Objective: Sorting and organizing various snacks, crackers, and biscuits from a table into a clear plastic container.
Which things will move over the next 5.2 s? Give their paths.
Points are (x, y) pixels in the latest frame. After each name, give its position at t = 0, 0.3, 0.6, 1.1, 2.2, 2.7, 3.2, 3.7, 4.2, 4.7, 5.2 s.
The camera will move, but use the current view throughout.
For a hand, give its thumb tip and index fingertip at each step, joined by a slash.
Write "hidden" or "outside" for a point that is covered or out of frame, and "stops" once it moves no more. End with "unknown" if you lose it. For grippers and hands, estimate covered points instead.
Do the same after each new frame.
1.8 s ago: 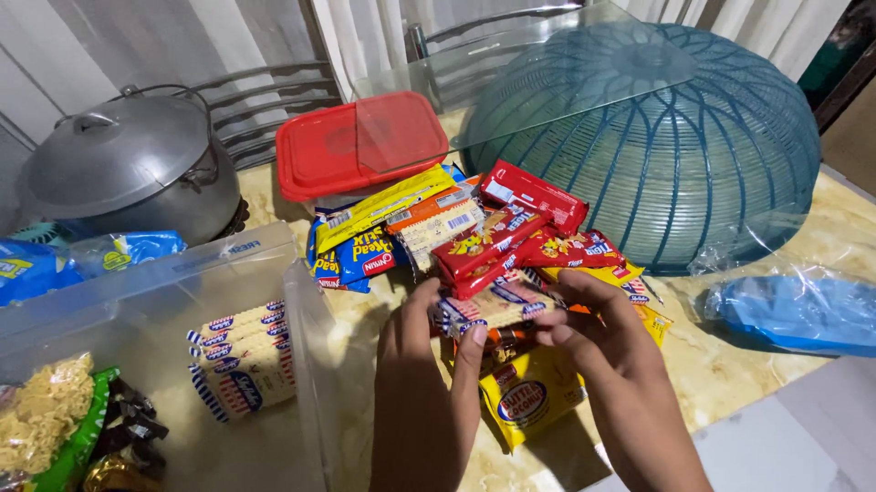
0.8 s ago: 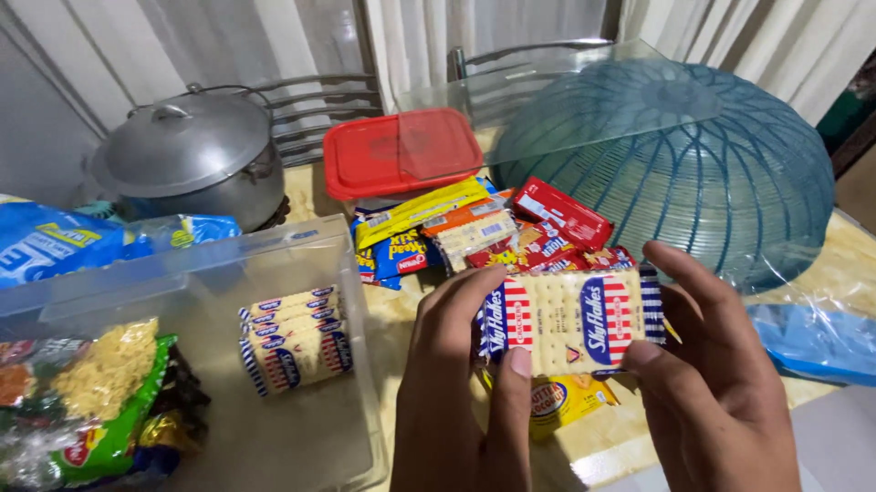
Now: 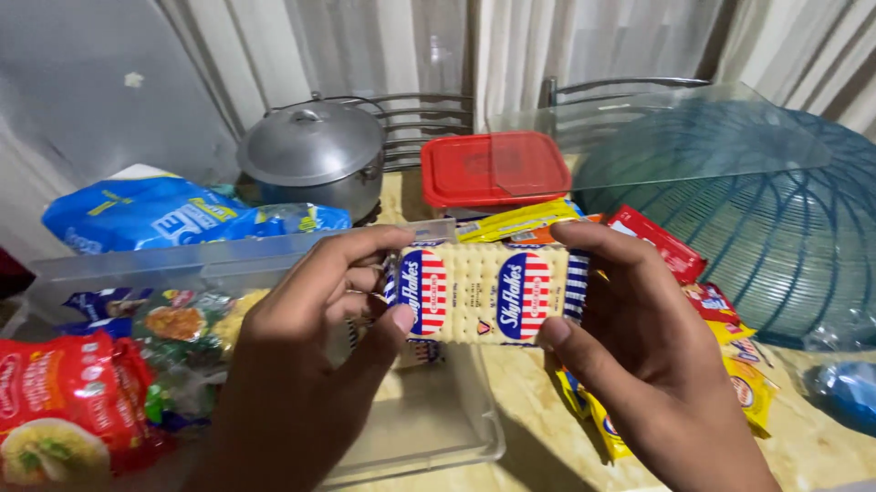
SkyFlakes cracker pack: (483, 294) (405, 299) (363, 302) (351, 307) (323, 313) (330, 283) (337, 317) (373, 358) (389, 360) stops
left hand: (408, 315)/(407, 236) (325, 323)/(336, 264) (293, 329)/(307, 278) (283, 323)/(308, 281) (310, 276)/(303, 226) (277, 302)/(290, 279) (300, 314)/(310, 282) (340, 364)/(327, 365) (358, 365)/(336, 347) (357, 362)/(335, 346) (363, 375)/(344, 298)
right hand: (547, 334)/(557, 240) (469, 327)/(471, 247) (427, 317)/(421, 257) (406, 321)/(403, 263) (364, 281)/(339, 228) (383, 282)/(375, 247) (368, 301)/(366, 269) (404, 342)/(406, 342) (422, 338)/(415, 320) (421, 352)/(411, 320) (417, 334)/(419, 317)

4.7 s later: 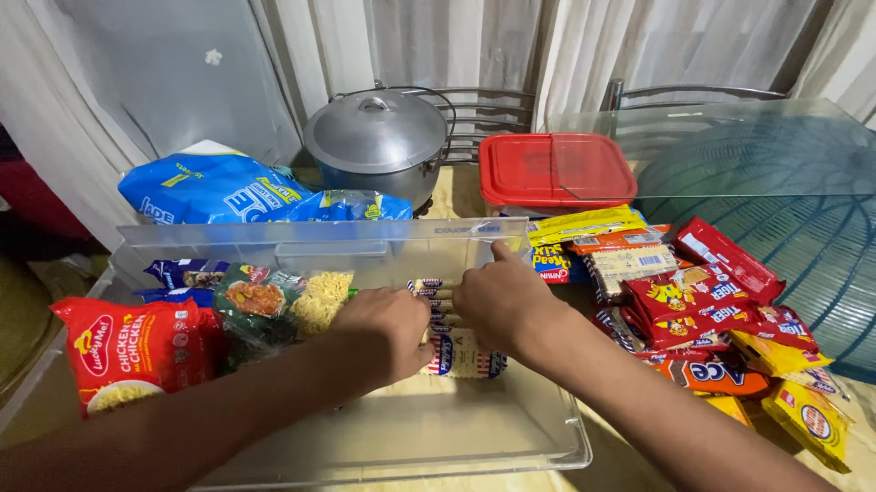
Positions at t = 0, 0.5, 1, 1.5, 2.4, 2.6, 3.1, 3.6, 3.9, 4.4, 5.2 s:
SkyFlakes cracker pack: (461, 355) (466, 352) (468, 340) (461, 316) (475, 367) (471, 371) (475, 364) stops
large clear plastic container: (315, 354) (315, 354) (315, 354) (313, 330) (310, 375) (308, 379) (306, 376) (311, 374) (316, 356) stops
left hand: (429, 350)/(408, 331) (436, 363)/(418, 285) (439, 348)/(416, 294) (427, 331)/(415, 271) (444, 368)/(435, 299) (440, 374)/(424, 318) (447, 364)/(431, 314) (449, 359)/(435, 306) (443, 364)/(432, 309) (451, 359)/(428, 313) (457, 364)/(429, 304)
right hand: (490, 346)/(481, 313) (489, 328)/(492, 311) (479, 280)/(491, 272) (488, 329)/(488, 312) (520, 284)/(504, 331) (522, 291)/(501, 336) (508, 297)/(500, 336) (511, 306)/(503, 342) (519, 340)/(511, 349) (555, 328)/(537, 315) (556, 332)/(541, 318)

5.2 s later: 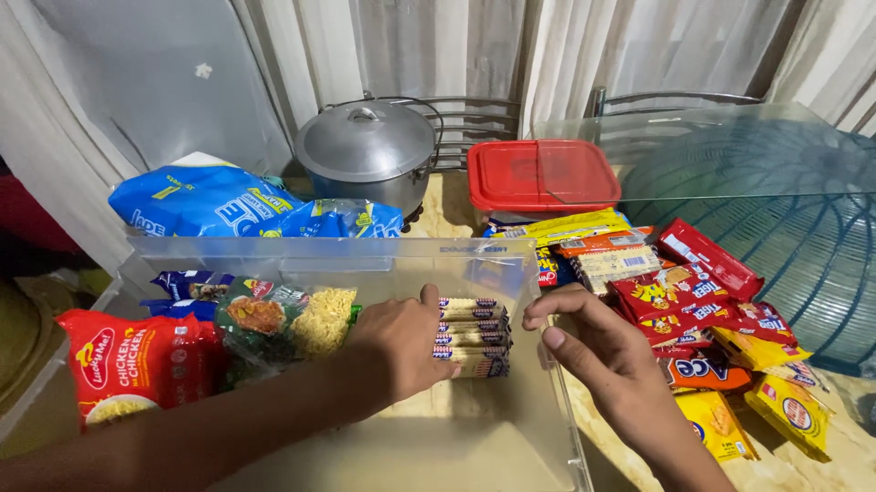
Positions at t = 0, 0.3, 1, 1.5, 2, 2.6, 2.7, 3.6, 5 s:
SkyFlakes cracker pack: (471, 365) (462, 365) (467, 368) (470, 370) (519, 350) stops
SkyFlakes cracker pack: (616, 267) (616, 267) (616, 267) (616, 267) (616, 267) (616, 267) (610, 267) (652, 213) (573, 285)
left hand: (454, 370)/(425, 312) (429, 360)/(421, 303) (442, 364)/(419, 314) (445, 363)/(415, 301) (449, 371)/(409, 282) (716, 446)/(655, 305) (725, 422)/(661, 284) (690, 385)/(647, 285) (591, 270)/(599, 239)
right hand: (549, 335)/(535, 322) (549, 340)/(535, 325) (545, 344)/(531, 324) (564, 343)/(548, 320) (668, 283)/(654, 251) (632, 292)/(640, 238) (622, 307)/(623, 241) (659, 238)/(697, 172) (609, 305)/(617, 210)

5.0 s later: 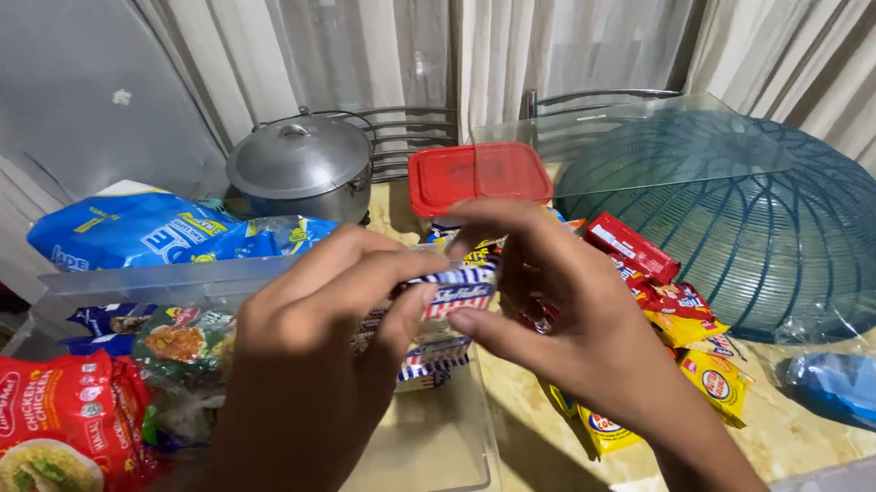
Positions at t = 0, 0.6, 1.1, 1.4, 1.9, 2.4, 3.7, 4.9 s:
SkyFlakes cracker pack: (449, 298) (389, 310) (358, 345) (372, 364) (394, 377) (396, 374) (417, 375) (434, 370)
left hand: (418, 290)/(422, 260) (335, 346)/(339, 302) (306, 375)/(314, 360) (323, 361)/(324, 346) (357, 367)/(361, 357) (356, 368)/(354, 353) (394, 381)/(379, 371) (518, 359)/(483, 277)
right hand: (458, 319)/(461, 225) (445, 297)/(452, 267) (391, 330)/(393, 296) (412, 354)/(412, 339) (405, 342)/(415, 330) (407, 335)/(405, 320) (397, 328)/(402, 307) (542, 325)/(560, 247)

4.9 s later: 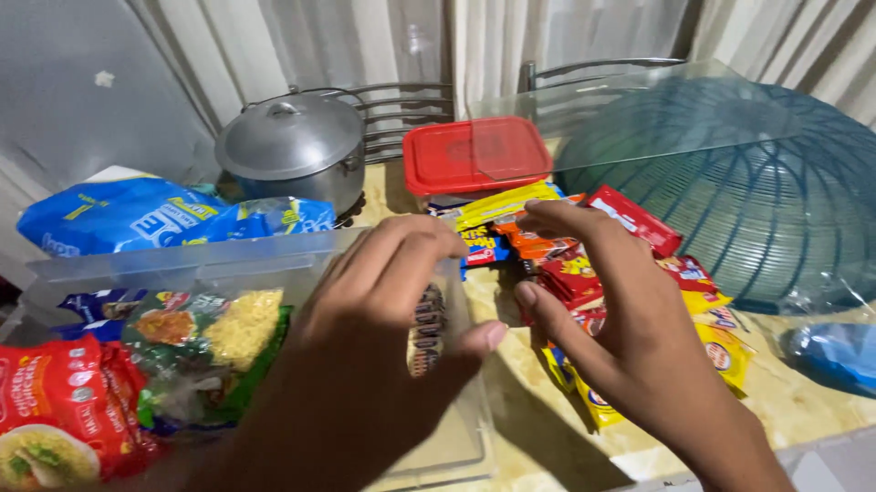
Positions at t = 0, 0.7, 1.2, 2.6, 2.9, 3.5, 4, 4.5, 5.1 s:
SkyFlakes cracker pack: hidden hidden (593, 295) (610, 306) (604, 301) (619, 310) (704, 376) (660, 339) (418, 305)
left hand: (495, 335)/(457, 247) (699, 364)/(667, 278) (599, 312)/(564, 257) (589, 311)/(558, 275) (604, 327)/(556, 300) (598, 334)/(588, 307) (644, 389)/(635, 339) (579, 362)/(563, 323) (356, 297)/(362, 290)
right hand: (525, 299)/(543, 214) (654, 313)/(671, 253) (633, 310)/(658, 274) (656, 335)/(665, 304) (652, 344)/(665, 307) (640, 406)/(644, 345) (719, 329)/(690, 278) (728, 304)/(721, 263) (467, 283)/(457, 255)

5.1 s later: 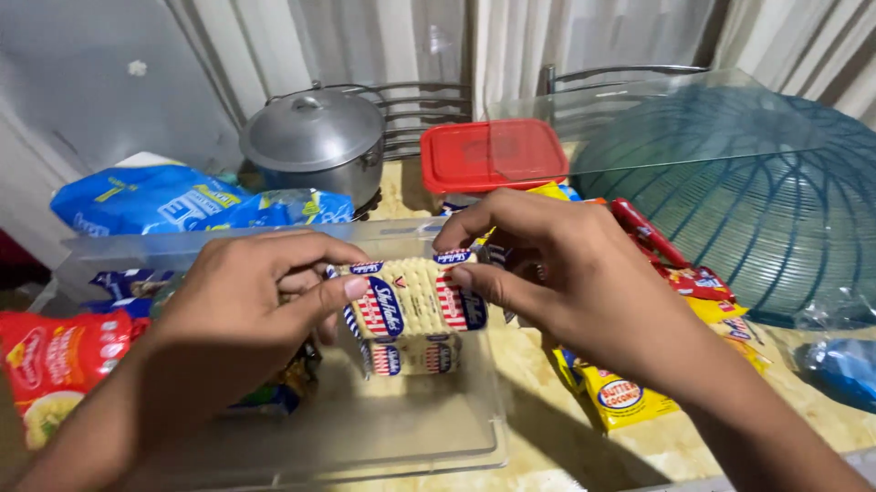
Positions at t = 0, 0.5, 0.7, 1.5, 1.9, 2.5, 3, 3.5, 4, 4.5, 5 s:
SkyFlakes cracker pack: (415, 297) (384, 335) (385, 350) (394, 369) (401, 368) (401, 367) (412, 367) stops
left hand: (355, 285)/(362, 280) (328, 320)/(340, 317) (333, 332)/(331, 348) (359, 362)/(348, 355) (374, 361)/(363, 346) (382, 381)/(371, 355) (394, 377)/(390, 362) (395, 378)/(394, 357) (402, 374)/(390, 356) (388, 339)/(371, 313) (488, 333)/(472, 246)
right hand: (463, 276)/(454, 248) (408, 320)/(388, 301) (415, 339)/(406, 330) (427, 336)/(428, 341) (428, 344)/(420, 340) (421, 350)/(413, 335) (414, 339)/(411, 316) (419, 344)/(413, 326) (433, 345)/(414, 327) (451, 344)/(447, 315) (551, 334)/(563, 231)

